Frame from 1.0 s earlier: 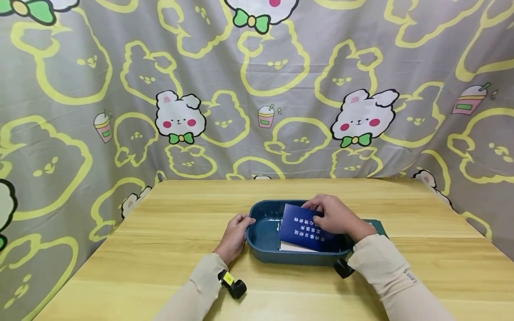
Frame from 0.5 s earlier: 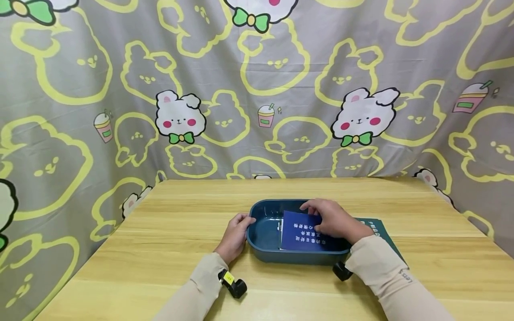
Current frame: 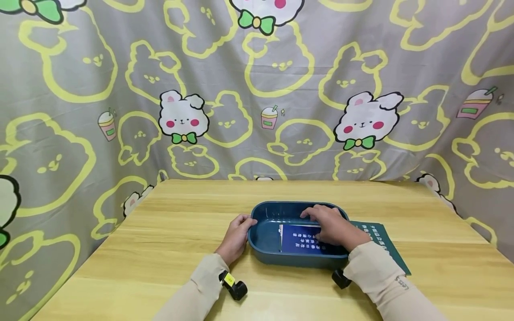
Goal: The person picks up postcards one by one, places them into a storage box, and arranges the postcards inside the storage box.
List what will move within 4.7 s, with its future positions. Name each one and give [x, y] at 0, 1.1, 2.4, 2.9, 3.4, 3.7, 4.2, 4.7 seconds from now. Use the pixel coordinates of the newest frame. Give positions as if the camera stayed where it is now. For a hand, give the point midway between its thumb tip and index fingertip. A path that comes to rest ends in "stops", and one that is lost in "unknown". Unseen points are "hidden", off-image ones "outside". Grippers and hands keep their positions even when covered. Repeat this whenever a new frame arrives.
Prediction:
green postcard with two text lines: [377, 243] [377, 243] [375, 224] [371, 215] [372, 205] [372, 198] [370, 190] [365, 189]
right hand: [310, 229] [374, 225] [384, 213] [383, 202] [385, 192] [389, 185] [388, 178] [382, 176]

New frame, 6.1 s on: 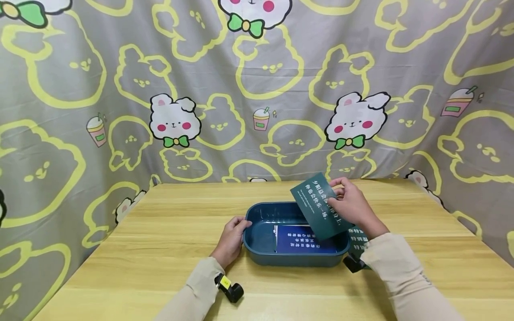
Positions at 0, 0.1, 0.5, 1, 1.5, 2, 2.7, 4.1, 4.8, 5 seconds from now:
green postcard with two text lines: [321, 207] [319, 207] [313, 213] [309, 222] [309, 232] [308, 236] stops
green postcard with three text lines: [360, 240] [360, 240] [360, 240] [360, 240] [360, 240] [360, 240] [360, 240] [360, 240] [365, 234] [367, 229]
right hand: [332, 192] [330, 193] [321, 197] [311, 206] [304, 219] [305, 226] [307, 229] [366, 221] [376, 235] [376, 233]

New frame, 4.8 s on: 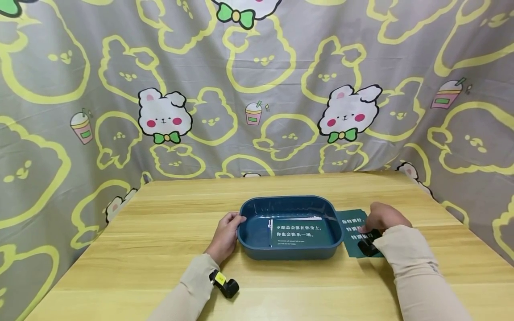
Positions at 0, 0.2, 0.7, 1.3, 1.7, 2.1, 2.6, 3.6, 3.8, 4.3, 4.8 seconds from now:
green postcard with three text lines: [358, 232] [359, 227] [354, 210] [358, 192] [360, 189] [362, 188] [366, 185] [347, 184] [336, 183] [311, 193] [303, 213]
right hand: [368, 228] [368, 226] [362, 205] [379, 191] [381, 190] [383, 189] [386, 187] [367, 182] [358, 182] [330, 186] [311, 196]

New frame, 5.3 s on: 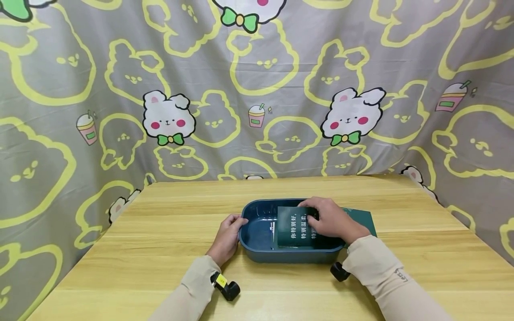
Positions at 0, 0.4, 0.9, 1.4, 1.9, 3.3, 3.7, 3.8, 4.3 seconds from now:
green postcard with faded and bold text: [361, 222] [361, 222] [361, 222] [361, 222] [361, 222] [362, 228] [358, 210] [359, 207] [358, 197]
right hand: [304, 213] [302, 219] [305, 223] [304, 225] [337, 189] [365, 227] [369, 203] [370, 199] [373, 193]

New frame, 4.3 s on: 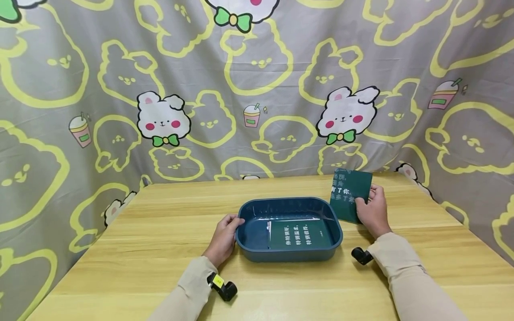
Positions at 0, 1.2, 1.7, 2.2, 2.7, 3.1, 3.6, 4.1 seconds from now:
green postcard with faded and bold text: [350, 196] [348, 177] [333, 180] [314, 189] [298, 203] [292, 213] [294, 227] hidden
right hand: [368, 191] [366, 172] [351, 172] [332, 180] [311, 192] [305, 199] [298, 211] unknown

